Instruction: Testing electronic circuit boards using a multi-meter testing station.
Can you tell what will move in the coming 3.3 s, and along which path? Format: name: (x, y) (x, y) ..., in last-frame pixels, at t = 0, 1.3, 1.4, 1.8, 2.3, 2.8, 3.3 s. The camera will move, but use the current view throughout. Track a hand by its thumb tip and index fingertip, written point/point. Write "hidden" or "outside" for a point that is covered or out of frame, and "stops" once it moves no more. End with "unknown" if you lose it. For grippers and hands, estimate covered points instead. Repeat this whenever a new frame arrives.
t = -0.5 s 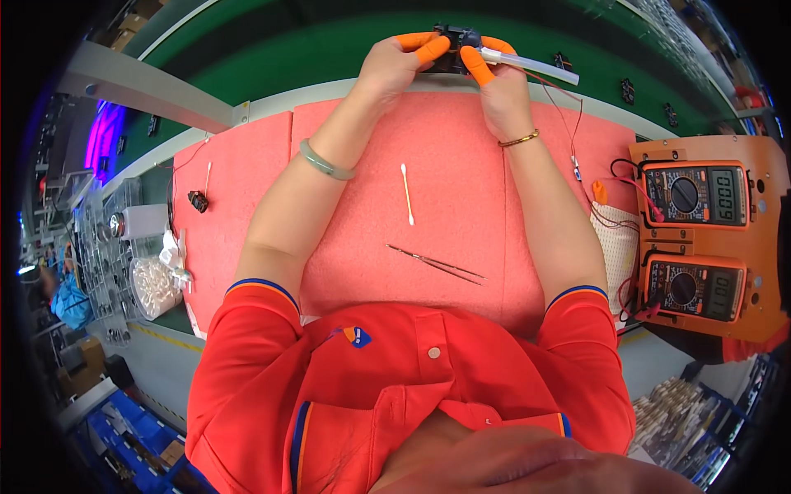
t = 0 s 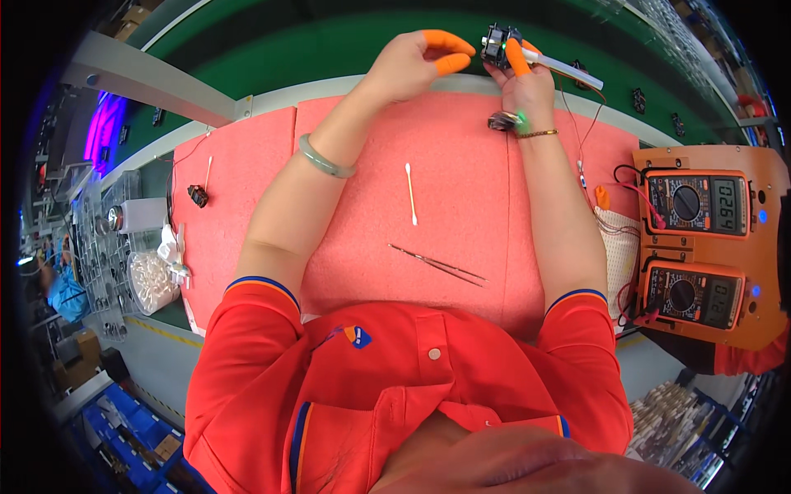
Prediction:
black test fixture with white tube and wires: (513, 47) (520, 48) (519, 47) (515, 48) (468, 45) (512, 48) (505, 50)
small black circuit module with green LED: (501, 121) (470, 57) (466, 51) stops
small black circuit module with green LED: (494, 44) (502, 44) (502, 44) (497, 43) (451, 38) (445, 30) (433, 20)
left hand: (462, 68)/(465, 52) (474, 72)/(473, 48) (469, 68)/(466, 47) (405, 26)/(377, 1) (444, 51)/(443, 32) (439, 31)/(444, 10) (409, 13)/(433, 5)
right hand: (513, 46)/(511, 41) (522, 48)/(520, 42) (521, 48)/(517, 41) (516, 46)/(511, 39) (470, 49)/(473, 39) (517, 45)/(510, 39) (513, 48)/(506, 41)

